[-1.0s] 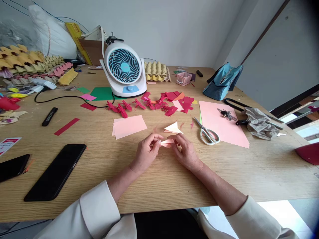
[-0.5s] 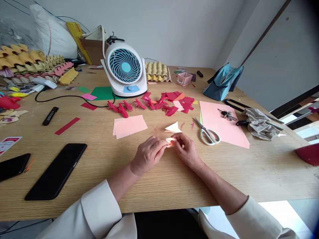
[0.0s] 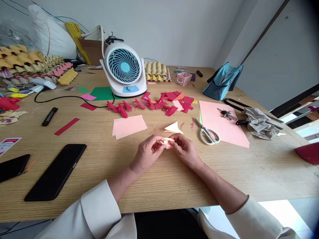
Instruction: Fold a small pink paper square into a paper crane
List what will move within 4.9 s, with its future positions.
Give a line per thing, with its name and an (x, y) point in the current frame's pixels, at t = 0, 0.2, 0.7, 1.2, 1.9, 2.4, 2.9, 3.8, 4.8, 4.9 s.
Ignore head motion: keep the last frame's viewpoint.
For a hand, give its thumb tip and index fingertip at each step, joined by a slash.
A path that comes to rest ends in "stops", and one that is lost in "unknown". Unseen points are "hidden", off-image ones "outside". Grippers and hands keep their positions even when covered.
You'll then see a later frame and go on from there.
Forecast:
small folded pink origami paper: (168, 143) (168, 143) (167, 144) (168, 144) (168, 144) (169, 143) (167, 144) (165, 150) (166, 153) (166, 153)
left hand: (164, 145)/(165, 144) (164, 144)/(163, 145) (163, 143)/(163, 141) (163, 143)/(164, 143) (166, 145)/(166, 144) (166, 147)/(166, 142) (167, 148)/(166, 139) (166, 144)/(163, 148) (166, 145)/(161, 150) (166, 145)/(161, 150)
right hand: (170, 141)/(169, 141) (171, 140)/(169, 141) (170, 142)/(169, 142) (171, 142)/(175, 142) (172, 141)/(172, 143) (175, 140)/(175, 142) (173, 142)/(173, 143) (166, 147)/(167, 146) (167, 148)/(169, 152) (167, 147)/(169, 152)

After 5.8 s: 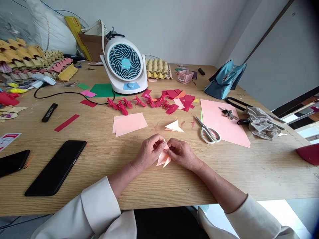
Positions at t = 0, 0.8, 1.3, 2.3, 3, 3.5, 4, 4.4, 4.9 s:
small folded pink origami paper: (164, 156) (165, 155) (168, 146) (167, 145) (169, 148) (167, 149) (164, 153) (164, 154) (165, 155)
left hand: (166, 142)/(162, 147) (165, 140)/(165, 144) (172, 149)/(169, 137) (165, 155)/(170, 155) (167, 159)/(171, 158) (168, 140)/(174, 142) (168, 141)/(173, 146) (171, 142)/(174, 150) (171, 143)/(175, 150)
right hand: (165, 150)/(168, 153) (166, 148)/(168, 152) (169, 143)/(171, 147) (169, 143)/(169, 145) (171, 140)/(173, 143) (173, 139)/(173, 141) (170, 143)/(170, 145) (171, 142)/(171, 145) (172, 141)/(171, 145)

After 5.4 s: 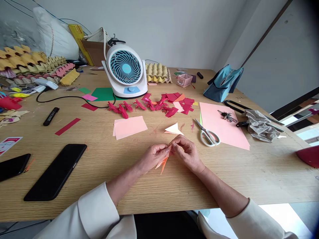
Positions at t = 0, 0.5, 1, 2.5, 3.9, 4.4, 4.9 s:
small folded pink origami paper: (164, 161) (163, 155) (164, 156) (167, 146) (165, 152) (168, 151) (168, 152)
left hand: (173, 148)/(175, 155) (171, 148)/(171, 154) (171, 147)/(173, 147) (164, 146)/(170, 141) (166, 145)/(165, 149) (167, 149)/(169, 148) (166, 148)/(169, 146)
right hand: (173, 144)/(172, 149) (169, 146)/(171, 147) (173, 144)/(173, 146) (172, 147)/(171, 149) (167, 148)/(169, 146) (169, 145)/(172, 145) (170, 144)/(171, 146)

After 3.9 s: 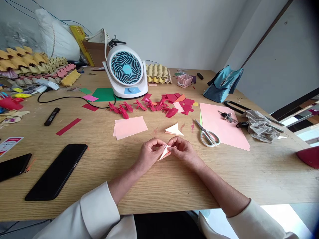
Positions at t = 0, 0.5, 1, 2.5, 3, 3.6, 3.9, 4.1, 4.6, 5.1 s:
left hand: (166, 145)/(166, 149) (167, 149)/(169, 148) (166, 148)/(169, 147) (164, 145)/(170, 142) (166, 145)/(170, 144) (164, 145)/(169, 145) (166, 148)/(168, 149) (166, 148)/(167, 149) (164, 145)/(164, 149) (166, 148)/(168, 148)
right hand: (167, 149)/(169, 147) (169, 145)/(172, 145) (170, 144)/(171, 147) (171, 144)/(171, 151) (170, 145)/(167, 146) (170, 145)/(164, 143) (170, 147)/(163, 144) (169, 147)/(164, 145) (170, 145)/(167, 147) (171, 142)/(171, 146)

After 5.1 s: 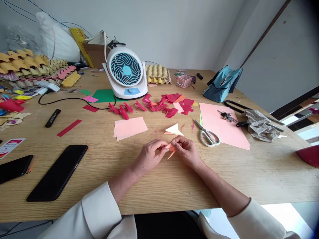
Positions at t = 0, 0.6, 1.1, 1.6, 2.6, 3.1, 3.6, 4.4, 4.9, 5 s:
small folded pink origami paper: (171, 149) (170, 152) (170, 142) (171, 142) (166, 146) (163, 145) (168, 146) (173, 142) stops
left hand: (166, 148)/(168, 148) (167, 149)/(166, 153) (167, 143)/(165, 148) (171, 148)/(168, 150) (166, 141)/(162, 147) (162, 139)/(159, 145) (168, 144)/(165, 149) (167, 148)/(165, 149) (164, 147)/(163, 148) (164, 147)/(163, 148)
right hand: (171, 142)/(172, 146) (169, 146)/(171, 149) (171, 143)/(171, 146) (169, 145)/(171, 150) (164, 153)/(170, 157) (164, 154)/(170, 157) (167, 146)/(170, 149) (175, 139)/(177, 141) (174, 141)/(175, 142) (174, 141)/(175, 142)

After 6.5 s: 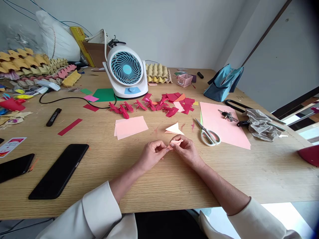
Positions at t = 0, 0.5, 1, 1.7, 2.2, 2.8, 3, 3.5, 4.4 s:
small folded pink origami paper: (173, 144) (171, 151) (171, 143) (166, 150) (169, 150) (164, 145) (164, 145) (164, 142) (164, 140)
left hand: (172, 149)/(166, 153) (168, 149)/(165, 155) (169, 145)/(163, 151) (168, 145)/(164, 148) (169, 144)/(165, 149) (163, 139)/(159, 144) (163, 138)/(159, 144) (164, 138)/(159, 145) (162, 137)/(157, 146)
right hand: (170, 143)/(173, 145) (170, 146)/(171, 148) (170, 143)/(170, 145) (164, 154)/(169, 157) (163, 152)/(171, 157) (164, 153)/(172, 158) (164, 154)/(173, 159) (165, 151)/(170, 157) (166, 149)/(168, 157)

